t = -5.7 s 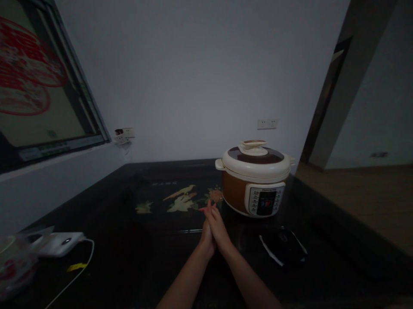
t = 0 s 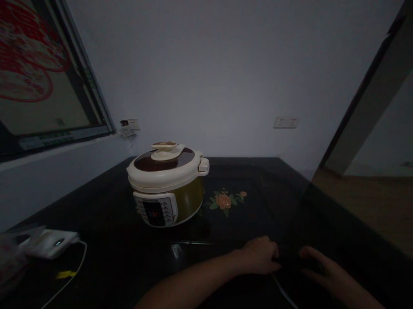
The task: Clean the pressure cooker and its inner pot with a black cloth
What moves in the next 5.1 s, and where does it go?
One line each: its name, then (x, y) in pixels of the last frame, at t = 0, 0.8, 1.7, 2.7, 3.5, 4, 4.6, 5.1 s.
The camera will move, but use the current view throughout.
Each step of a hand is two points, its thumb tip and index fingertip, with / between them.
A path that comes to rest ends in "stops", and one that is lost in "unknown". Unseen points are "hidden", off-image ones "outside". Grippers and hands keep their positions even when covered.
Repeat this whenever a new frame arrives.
black cloth with white trim: (292, 273) (176, 254) (156, 251) (154, 247) stops
left hand: (282, 273)/(278, 261) (171, 236)/(170, 233) (149, 236)/(151, 235) (241, 259)/(233, 274) (239, 257)/(237, 281) (239, 256)/(235, 281) (239, 259)/(236, 285) (239, 259)/(236, 285)
right hand: (303, 267)/(298, 260) (185, 252)/(189, 241) (196, 251)/(189, 240) (227, 235)/(212, 251) (221, 243)/(211, 255) stops

